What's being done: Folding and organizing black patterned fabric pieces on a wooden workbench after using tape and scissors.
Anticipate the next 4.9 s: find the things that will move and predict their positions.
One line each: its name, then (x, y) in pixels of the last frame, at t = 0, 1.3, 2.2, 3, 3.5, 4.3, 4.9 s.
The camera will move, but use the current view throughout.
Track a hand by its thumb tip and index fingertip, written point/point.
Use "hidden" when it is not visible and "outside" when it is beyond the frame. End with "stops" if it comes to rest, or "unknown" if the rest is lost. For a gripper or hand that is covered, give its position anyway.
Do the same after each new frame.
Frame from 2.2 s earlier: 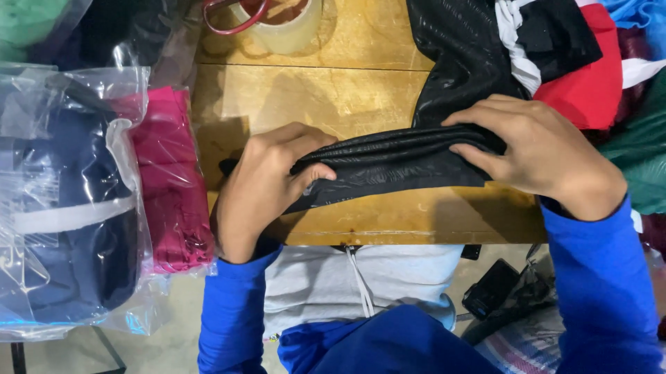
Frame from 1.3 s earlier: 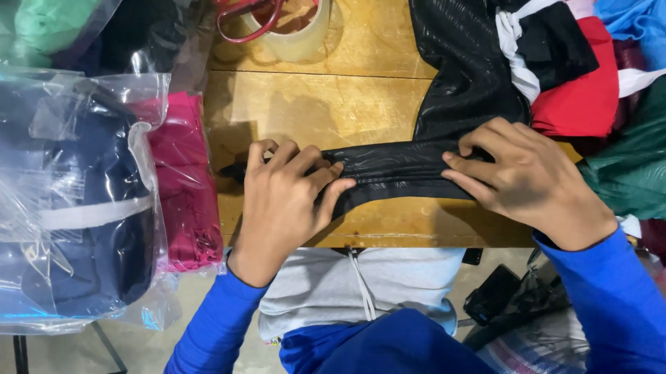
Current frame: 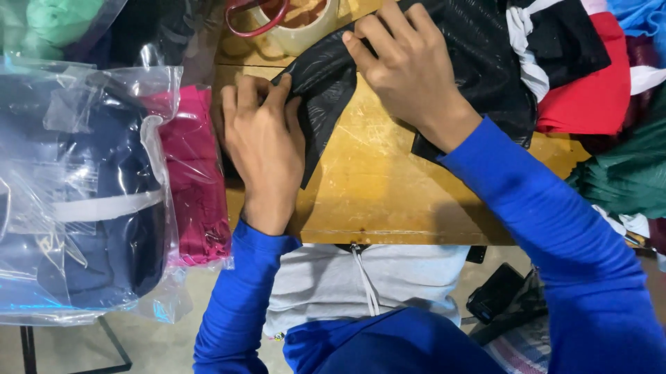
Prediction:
black patterned fabric piece: (484, 68) (476, 94) (483, 103) (421, 114) (397, 94) (425, 110) (493, 239)
left hand: (293, 98)/(288, 77) (404, 133)/(415, 106) (393, 135)/(415, 91) (374, 88)/(369, 64) (383, 103)/(396, 99) (304, 112)/(314, 95) (399, 300)/(348, 208)
right hand: (360, 34)/(350, 31) (460, 100)/(479, 55) (538, 36)/(543, 45) (449, 74)/(419, 62) (379, 133)/(405, 63) (524, 25)/(510, 29) (530, 121)/(502, 122)

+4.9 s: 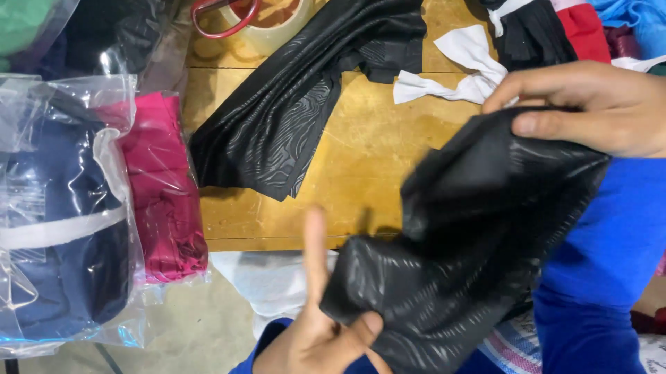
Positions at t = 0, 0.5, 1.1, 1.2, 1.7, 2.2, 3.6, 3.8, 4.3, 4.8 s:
black patterned fabric piece: (473, 244) (401, 156) (423, 142) (424, 142) (414, 109) (409, 96) (422, 106) (423, 99) (420, 117) (438, 96)
left hand: (376, 315)/(325, 218) (347, 246)/(335, 181) (342, 253)/(361, 190) (351, 265)/(371, 211) (333, 202)/(359, 172) (337, 175)/(352, 150) (346, 181)/(348, 182) (329, 166)/(338, 172) (329, 197)/(336, 195) (333, 157)/(346, 155)
right hand: (508, 120)/(482, 121) (418, 106)/(427, 79) (431, 246)/(434, 233) (444, 236)/(444, 229) (443, 172)/(444, 161) (457, 147)/(445, 131) (561, 157)/(533, 165) (569, 140)/(539, 143) (541, 184)/(525, 188) (636, 134)/(636, 138)

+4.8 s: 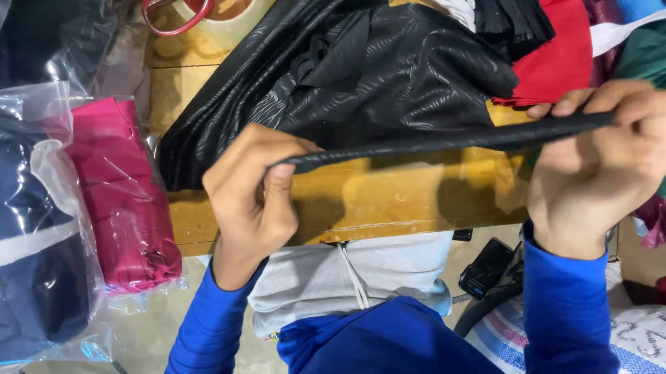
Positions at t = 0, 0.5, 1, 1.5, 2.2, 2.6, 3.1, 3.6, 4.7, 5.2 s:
black patterned fabric piece: (401, 88) (394, 114) (392, 113) (397, 116) (397, 117) (393, 106) (426, 97) (410, 159) (397, 152) (404, 168)
left hand: (285, 163)/(307, 157) (308, 194)/(320, 194) (303, 178)/(321, 168) (318, 195)/(324, 192) (356, 226)/(346, 196) (330, 180)/(331, 181) (267, 116)/(291, 96) (246, 205)/(279, 173) (249, 133)/(276, 123) (250, 208)/(282, 184)
right hand: (612, 114)/(612, 118) (510, 191)/(490, 169) (480, 187)/(479, 187) (505, 167)/(499, 166) (470, 209)/(473, 172) (485, 168)/(482, 157) (617, 70)/(589, 56) (589, 121)/(565, 117) (541, 125)/(505, 111) (580, 141)/(557, 140)

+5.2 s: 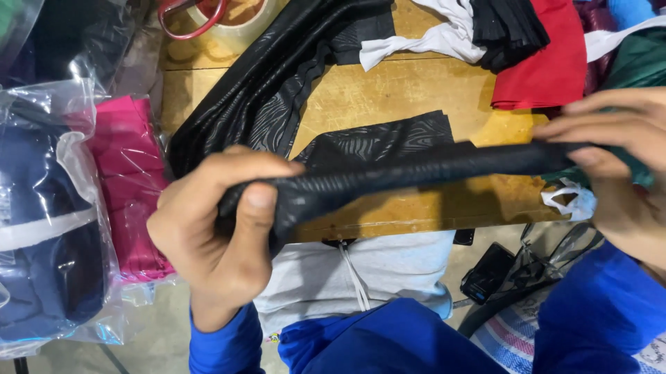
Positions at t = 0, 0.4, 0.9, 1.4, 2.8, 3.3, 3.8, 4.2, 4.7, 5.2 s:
black patterned fabric piece: (406, 161) (414, 240) (378, 164) (373, 163) (388, 165) (394, 115) (436, 94) (393, 140) stops
left hand: (263, 187)/(291, 169) (271, 220)/(294, 223) (283, 113)/(283, 113) (261, 136)/(273, 120) (281, 140)/(294, 123) (282, 122)/(291, 102) (219, 153)/(247, 139) (283, 198)/(320, 169) (329, 210)/(312, 188) (313, 181)/(313, 173)
right hand: (576, 139)/(554, 139) (597, 188)/(607, 188) (457, 108)/(461, 84) (465, 90)/(473, 95) (468, 95)/(471, 83) (515, 36)/(515, 21) (605, 102)/(590, 86) (470, 178)/(465, 162) (451, 192)/(454, 162) (484, 155)/(475, 142)

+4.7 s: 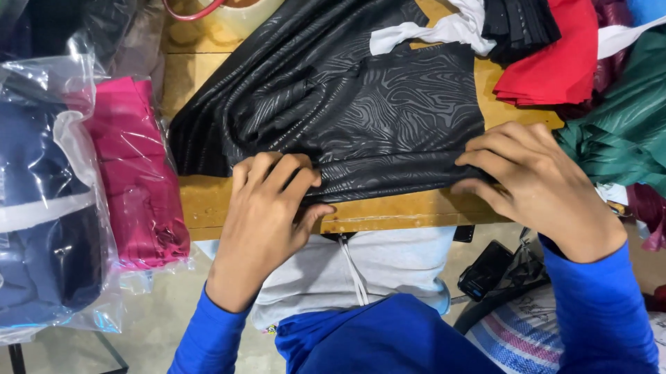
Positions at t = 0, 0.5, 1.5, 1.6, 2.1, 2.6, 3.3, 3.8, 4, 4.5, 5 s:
black patterned fabric piece: (398, 135) (402, 136) (388, 174) (387, 177) (394, 180) (396, 188) (403, 189) (415, 184) (399, 145) (396, 150) (396, 138)
left hand: (333, 205)/(316, 183) (318, 175)/(318, 166) (300, 151)/(316, 134) (303, 150)/(314, 139) (335, 157)/(312, 156) (325, 166)/(324, 152) (295, 182)/(325, 175) (344, 207)/(330, 187) (338, 145)/(318, 113) (322, 208)/(332, 184) (323, 176)/(313, 149)
right hand: (457, 190)/(462, 160) (494, 152)/(485, 139) (467, 125)/(478, 121) (474, 135)/(476, 131) (456, 146)/(466, 137) (452, 164)/(450, 137) (460, 156)/(465, 137) (483, 135)/(479, 116) (492, 87)/(491, 73) (469, 191)/(467, 176) (458, 165)/(466, 143)

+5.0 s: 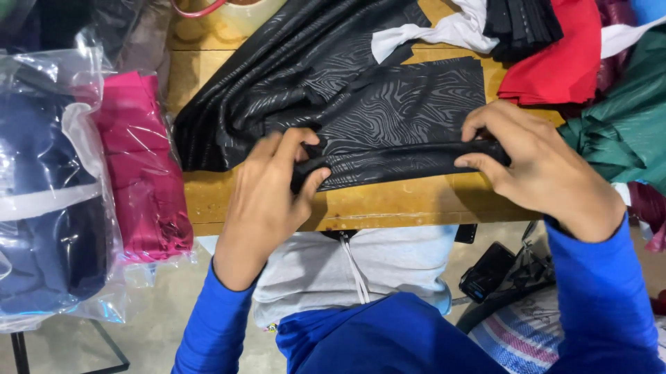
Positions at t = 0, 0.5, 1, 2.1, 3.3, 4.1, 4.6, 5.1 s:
black patterned fabric piece: (398, 133) (397, 129) (397, 122) (394, 160) (393, 185) (399, 158) (396, 151) (397, 144)
left hand: (325, 171)/(316, 144) (348, 195)/(337, 162) (329, 156)/(324, 145) (327, 141)/(324, 134) (345, 168)/(337, 145) (349, 164)/(339, 143) (343, 180)/(337, 165) (336, 156)/(335, 125)
right hand: (460, 160)/(468, 138) (444, 171)/(446, 143) (453, 142)/(450, 129) (472, 115)/(461, 106) (451, 162)/(454, 138) (468, 124)/(485, 115) (463, 181)/(460, 157) (452, 170)/(450, 132)

